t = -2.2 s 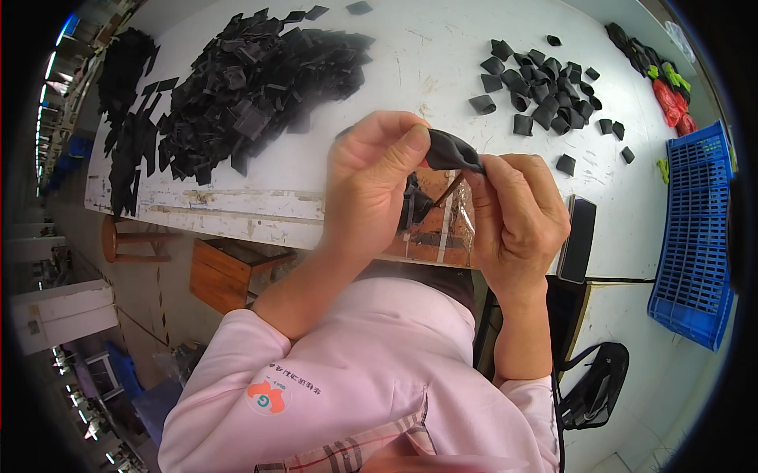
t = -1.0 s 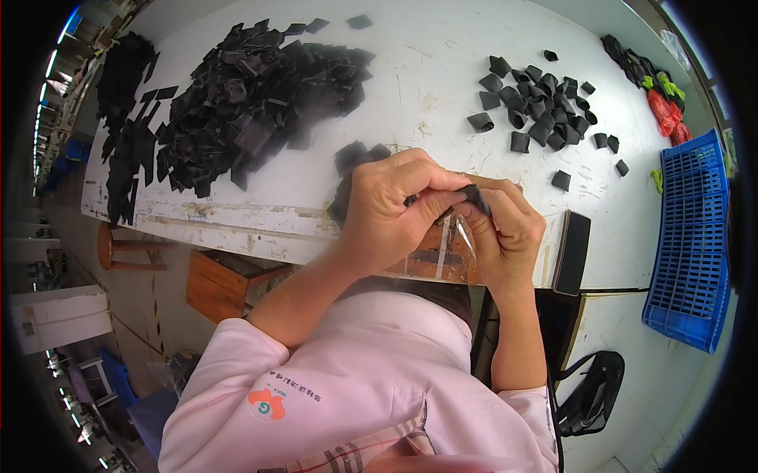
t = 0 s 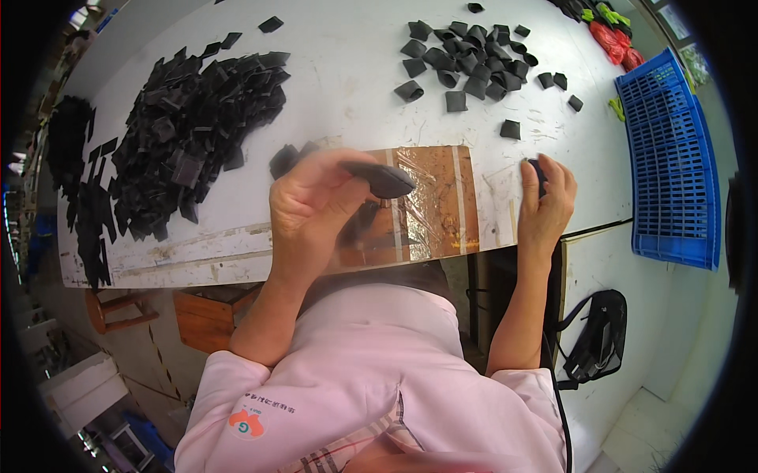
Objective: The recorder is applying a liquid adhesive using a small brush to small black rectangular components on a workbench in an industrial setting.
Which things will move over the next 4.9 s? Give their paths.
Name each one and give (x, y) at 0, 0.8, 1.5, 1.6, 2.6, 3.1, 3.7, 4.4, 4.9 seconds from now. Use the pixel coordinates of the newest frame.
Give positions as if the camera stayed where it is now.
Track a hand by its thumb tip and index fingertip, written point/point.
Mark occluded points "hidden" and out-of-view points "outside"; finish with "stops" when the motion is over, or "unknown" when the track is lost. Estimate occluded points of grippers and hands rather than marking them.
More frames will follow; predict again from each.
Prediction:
small black fabric sleeve: (384, 180) (416, 60) (427, 139) stops
small black fabric sleeve: hidden hidden hidden hidden (399, 226) (406, 215) (378, 171) (367, 168) (391, 178)
left hand: (355, 175)/(363, 161) (376, 98)/(374, 84) (311, 163)/(310, 156) (297, 159)/(293, 152) (395, 230)/(396, 229) (393, 218)/(389, 206) (347, 172)/(354, 152) (336, 160)/(343, 148) (374, 175)/(383, 156)
right hand: (518, 168)/(536, 160) (530, 199)/(563, 184) (401, 245)/(406, 237) (394, 247)/(399, 238) (407, 221)/(409, 216) (418, 216)/(417, 211) (406, 135)/(412, 176) (376, 198)/(394, 161) (399, 187)/(402, 174)

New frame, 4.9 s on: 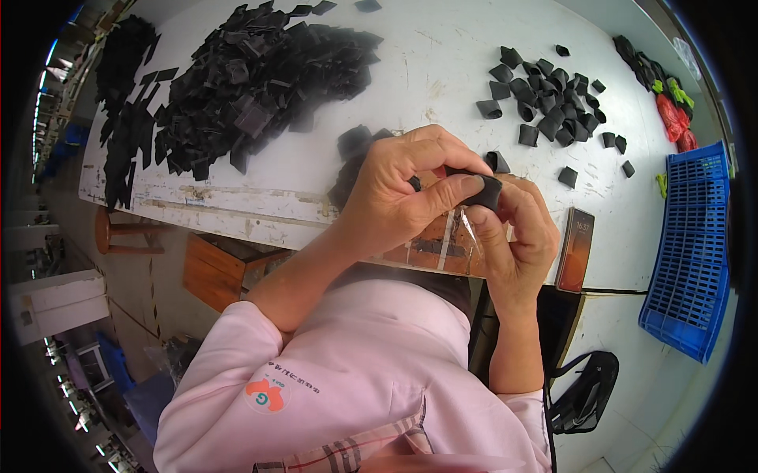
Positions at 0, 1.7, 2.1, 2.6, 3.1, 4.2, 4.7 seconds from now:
small black fabric sleeve: hidden (436, 210) (446, 211) (448, 196) (452, 222) (479, 186) (464, 181)
left hand: (468, 183)/(481, 169) (427, 198)/(424, 202) (443, 225)/(439, 224) (441, 206)/(442, 205) (434, 219)/(440, 198) (472, 174)/(480, 164) (432, 162)/(444, 159)
right hand: (483, 200)/(490, 190) (433, 227)/(445, 232) (444, 231)/(459, 216) (452, 222)/(459, 209) (471, 219)/(464, 225) (463, 206)/(492, 180) (476, 206)/(487, 196)

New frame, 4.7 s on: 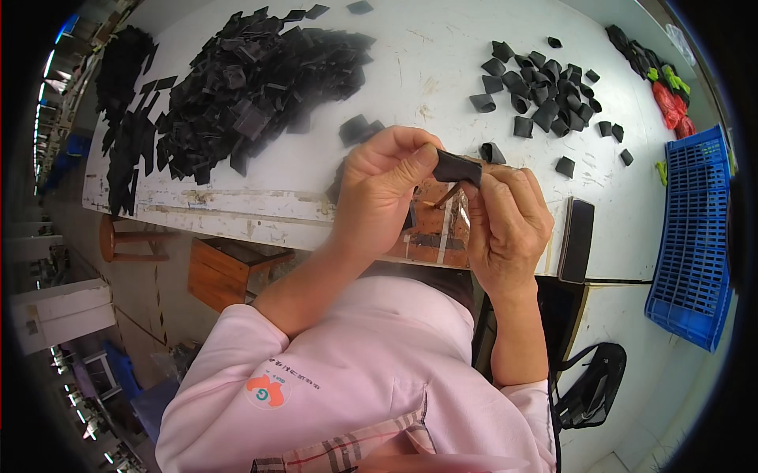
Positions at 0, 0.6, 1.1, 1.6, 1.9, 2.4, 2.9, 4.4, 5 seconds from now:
small black fabric sleeve: (354, 130) (365, 124) (391, 147) (438, 192) (441, 208) (450, 214) (478, 171) (462, 161) hidden
left hand: (425, 151)/(436, 149) (375, 125)/(361, 110) (355, 127)/(352, 126) (435, 210)/(434, 213) (430, 205)/(426, 199) (436, 213)/(444, 196) (443, 159)/(460, 143) (458, 175)/(463, 176) (363, 124)/(358, 120)
right hand: (471, 195)/(480, 184) (506, 187)/(488, 200) (449, 218)/(444, 230) (440, 212)/(450, 208) (453, 213)/(457, 208) (472, 212)/(470, 213) (511, 148)/(498, 175) (480, 182)/(489, 175) (483, 198)/(472, 204)

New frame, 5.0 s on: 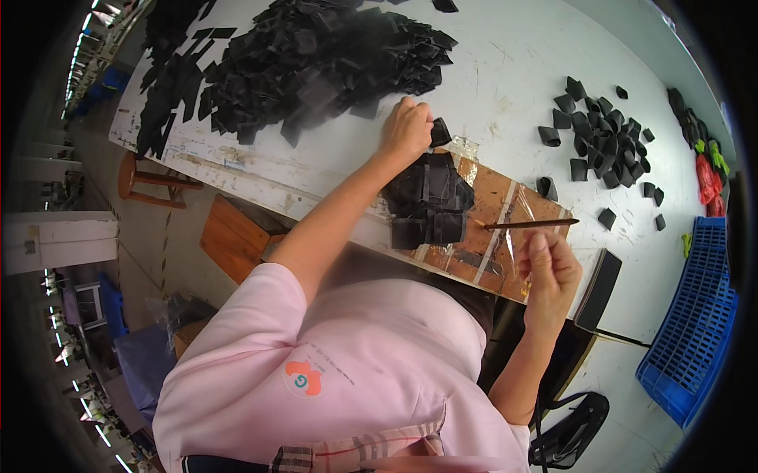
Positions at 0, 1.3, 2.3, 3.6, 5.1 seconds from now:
small black fabric sleeve: (438, 132) (495, 228) (513, 232) (553, 222) (564, 225)
left hand: (430, 125)/(426, 119) (492, 216)/(490, 220) (506, 224)/(503, 217) (530, 209)/(554, 202) (551, 217)/(565, 210)
right hand: (540, 236)/(527, 238) (504, 254)/(509, 237) (518, 237)/(521, 233) (574, 200)/(555, 222) (536, 226)/(558, 212)

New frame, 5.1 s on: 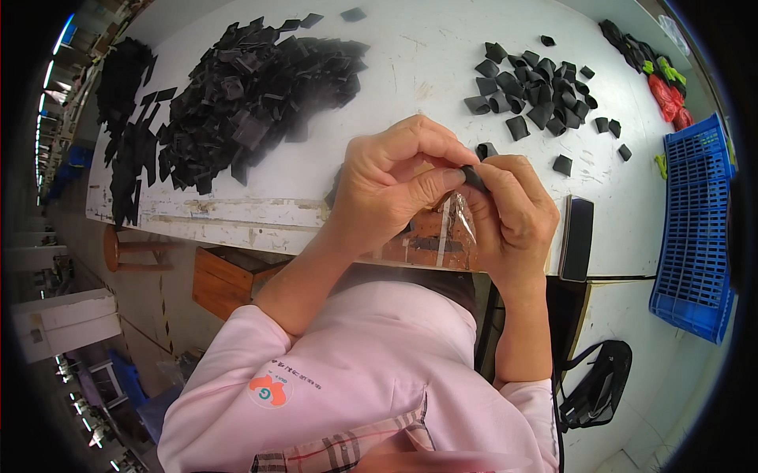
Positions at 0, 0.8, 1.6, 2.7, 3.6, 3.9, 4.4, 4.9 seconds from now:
small black fabric sleeve: (474, 179) (450, 175) (457, 173) (459, 172) hidden hidden hidden hidden
small black fabric sleeve: hidden hidden hidden hidden (393, 220) (398, 221) (417, 217) (430, 247)
left hand: (457, 175)/(467, 163) (416, 151)/(432, 149) (428, 162)/(439, 144) (451, 184)/(450, 175) (367, 193)/(365, 186) (378, 213)/(379, 204) (406, 227)/(412, 213) (422, 242)/(424, 238)
right hand: (454, 190)/(471, 169) (467, 184)/(465, 169) (469, 201)/(482, 171) (468, 182)/(475, 178) (439, 228)/(439, 232) (411, 221)/(419, 205) (429, 223)/(427, 220) (441, 241)/(443, 239)

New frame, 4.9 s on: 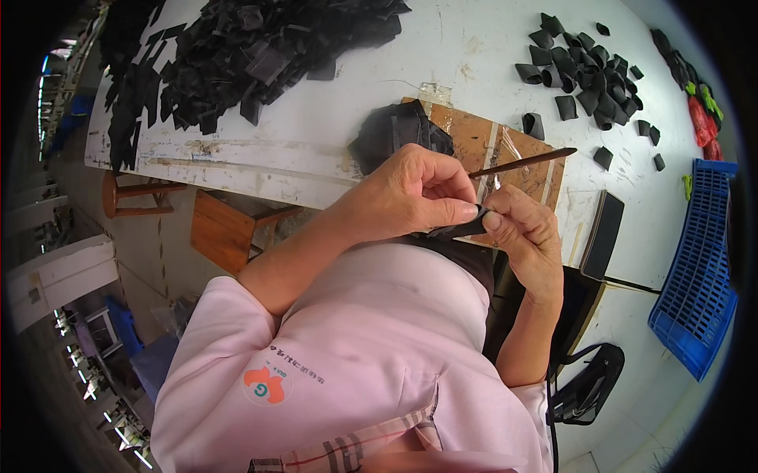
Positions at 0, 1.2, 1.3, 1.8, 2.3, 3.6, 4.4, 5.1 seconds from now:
small black fabric sleeve: (471, 221) (497, 189) (490, 182) (523, 187) (528, 162) (513, 152) (574, 139) hidden
left hand: (466, 215)/(467, 210) (484, 188)/(486, 187) (484, 180)/(485, 172) (494, 158)/(508, 148) (522, 139)/(524, 98) (526, 161)/(536, 135) (501, 158)/(498, 144) (436, 171)/(433, 170)
right hand: (485, 216)/(485, 213) (498, 200)/(507, 191) (500, 197)/(507, 187) (559, 170)/(540, 195) (555, 154)/(547, 156) (534, 170)/(538, 158) (581, 147)/(577, 138) (468, 198)/(466, 193)

